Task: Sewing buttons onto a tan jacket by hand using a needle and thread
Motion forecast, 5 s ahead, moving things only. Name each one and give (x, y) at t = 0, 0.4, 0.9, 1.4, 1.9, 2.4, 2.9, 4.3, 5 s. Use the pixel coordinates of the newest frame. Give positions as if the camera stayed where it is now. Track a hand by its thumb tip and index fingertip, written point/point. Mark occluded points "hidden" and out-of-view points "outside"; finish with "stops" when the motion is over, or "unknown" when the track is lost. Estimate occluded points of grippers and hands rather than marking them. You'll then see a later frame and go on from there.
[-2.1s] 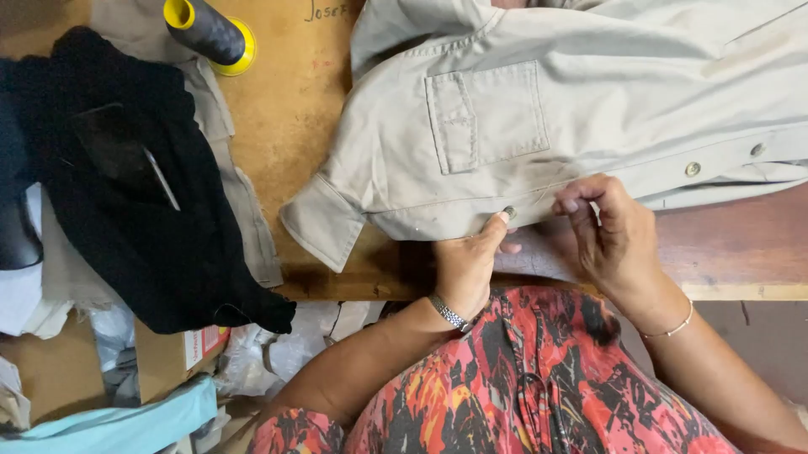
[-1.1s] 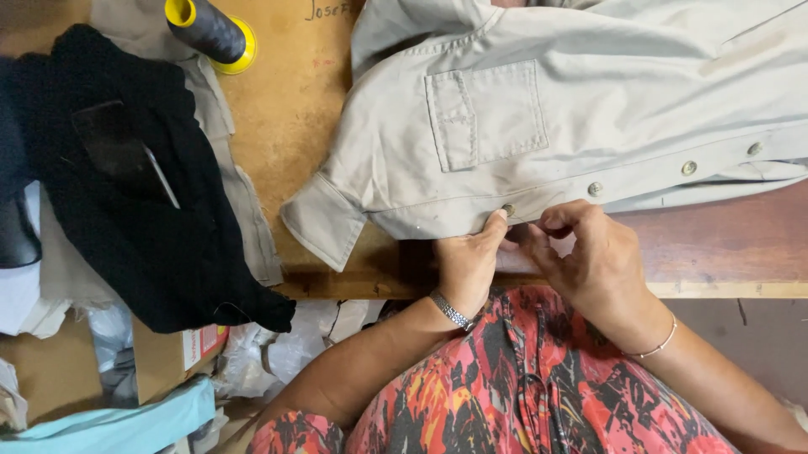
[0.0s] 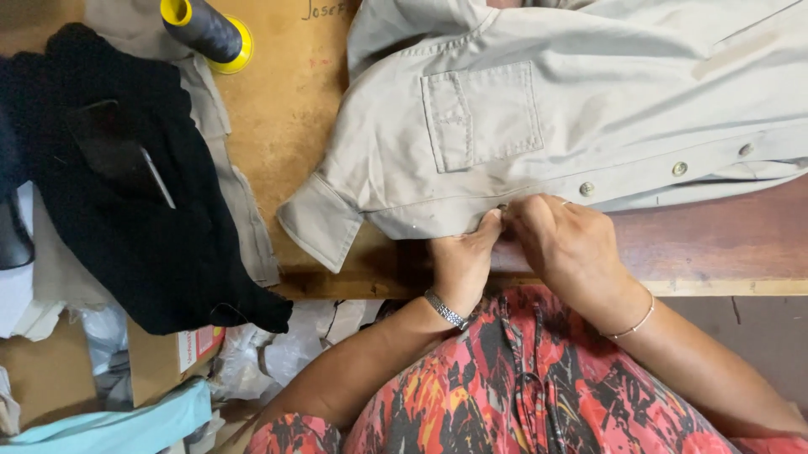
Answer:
tan jacket: (574, 106) (593, 94) (595, 93) (586, 95) (584, 98) (580, 101) (580, 104) (575, 105) (572, 103)
sewing needle with thread: (508, 211) (526, 232) (560, 228) (597, 224) (616, 262) (522, 230) hidden (504, 220) (513, 220)
left hand: (498, 209)/(473, 190) (517, 212)/(512, 211) (515, 215)/(507, 214) (504, 209)/(507, 212) (498, 206)/(501, 209) (504, 217)/(492, 208) (504, 222)/(495, 212) (500, 221)/(498, 219) (491, 217)/(485, 212)
right hand: (514, 217)/(530, 225) (522, 230)/(512, 235) (516, 214)/(507, 215) (609, 225)/(616, 230) (667, 254)/(651, 261) (515, 216)/(508, 218) (516, 215)/(517, 208) (513, 226)/(513, 214) (536, 229)/(525, 215)

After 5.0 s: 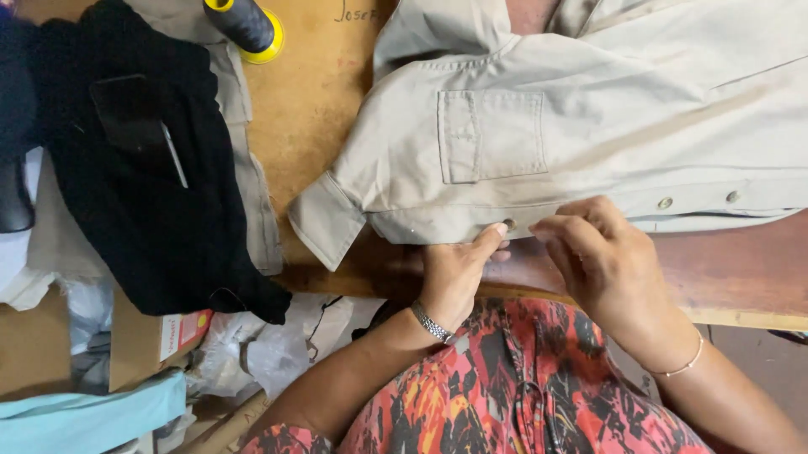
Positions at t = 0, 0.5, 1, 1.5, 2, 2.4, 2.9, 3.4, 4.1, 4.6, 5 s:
tan jacket: (588, 124) (589, 123) (589, 125) (588, 126) (592, 129) (606, 127) (613, 139) (624, 139) (619, 144) (603, 147) (603, 150)
sewing needle with thread: (526, 228) (517, 227) (517, 225) hidden hidden hidden (593, 244) (614, 278) (518, 256) (519, 262) hidden
left hand: (501, 226)/(496, 221) (504, 228)/(497, 227) (504, 229)/(502, 231) (498, 220)/(470, 194) (511, 227)/(506, 226) (524, 231)/(517, 234) (520, 233)/(509, 231) (524, 231)/(513, 233) (529, 241)/(520, 242) (513, 247)/(507, 243) (510, 250)/(504, 246)
right hand: (548, 238)/(540, 224) (537, 242)/(529, 225) (541, 241)/(530, 222) (516, 237)/(511, 231) (514, 273)/(518, 273) (518, 235)/(519, 230) (615, 251)/(611, 258) (643, 259)/(638, 263) (522, 239)/(520, 237) (517, 249)/(523, 232) (519, 247)/(523, 228)

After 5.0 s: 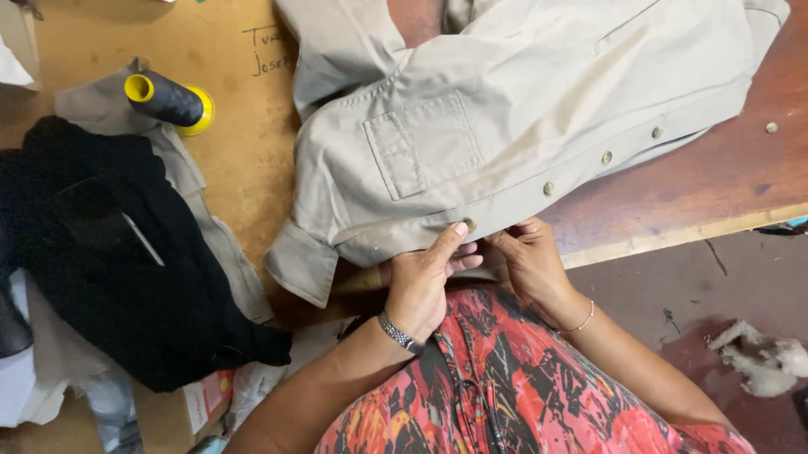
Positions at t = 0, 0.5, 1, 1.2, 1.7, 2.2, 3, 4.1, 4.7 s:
right hand: (475, 223)/(475, 205) (472, 225)/(474, 206) (470, 227)/(471, 208) (478, 224)/(480, 203) (472, 223)/(472, 206) (470, 222)/(472, 204) (465, 220)/(467, 204) (464, 226)/(467, 221) (470, 225)/(466, 221)

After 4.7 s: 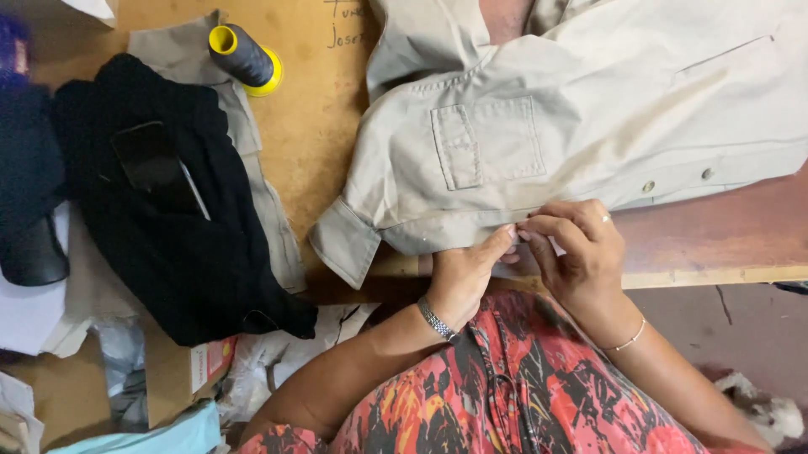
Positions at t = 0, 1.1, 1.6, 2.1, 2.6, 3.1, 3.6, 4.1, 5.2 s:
sewing needle with thread: (519, 228) (520, 230) (515, 231) (508, 229) (540, 241) (568, 252) (593, 261) (523, 249) hidden
right hand: (530, 228)/(526, 223) (545, 235)/(530, 226) (543, 239)/(525, 228) (534, 238)/(525, 236) (533, 270)/(541, 266) (505, 236)/(496, 238) (624, 248)/(621, 256) (526, 251)/(523, 256) (522, 228)/(520, 226)

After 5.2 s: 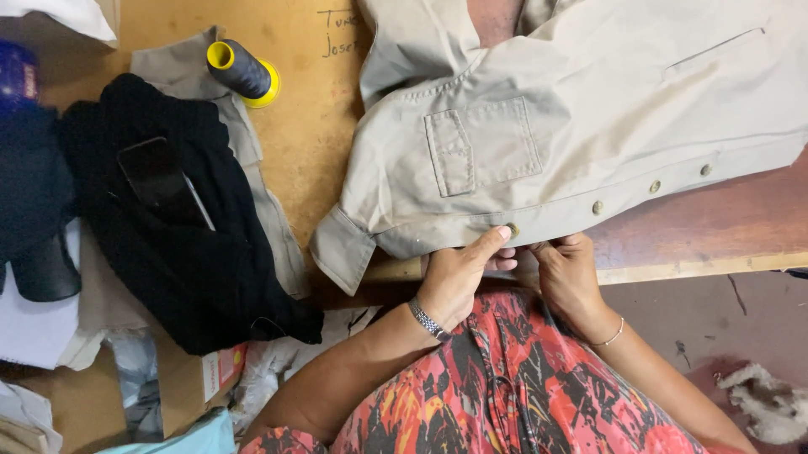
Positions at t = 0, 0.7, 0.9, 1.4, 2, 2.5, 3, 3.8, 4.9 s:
left hand: (510, 233)/(508, 233) (511, 234)/(510, 235) (511, 235)/(510, 235) (508, 232)/(506, 232) (507, 231)/(508, 235) (507, 228)/(508, 238) (506, 230)/(505, 234) (502, 230)/(496, 224) (503, 237)/(493, 226)
right hand: (519, 226)/(517, 224) (513, 222)/(514, 208) (513, 224)/(513, 209) (514, 222)/(513, 209) (515, 222)/(515, 210) (515, 225)/(514, 212) (506, 238)/(511, 222) (514, 239)/(507, 241) (541, 228)/(529, 233)

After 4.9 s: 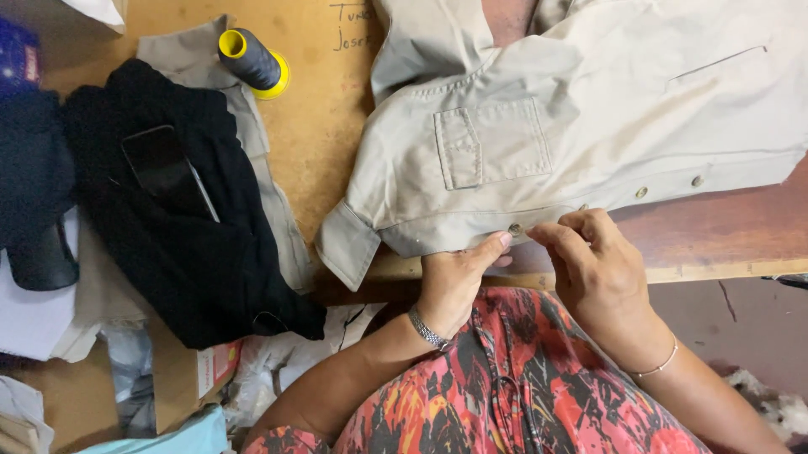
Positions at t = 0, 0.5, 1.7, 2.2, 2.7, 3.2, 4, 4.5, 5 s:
tan jacket: (587, 124) (583, 124) (605, 113) (612, 114) (609, 118) (621, 119) (612, 121) stops
sewing needle with thread: (523, 232) (510, 233) (583, 205) (633, 229) (602, 220) (636, 226) (561, 234) (561, 235) (555, 237)
left hand: (512, 237)/(502, 227) (505, 239)/(496, 237) (524, 221)/(531, 215) (522, 217)/(523, 218) (536, 238)/(529, 226) (553, 239)/(566, 233) (548, 236)/(550, 241) stops
right hand: (551, 229)/(539, 234) (517, 237)/(531, 251) (593, 209)/(591, 198) (679, 230)/(660, 226) (612, 218)/(605, 203) (642, 231)/(645, 220) (593, 218)/(575, 228) (598, 216)/(578, 229) (574, 225)/(567, 234)

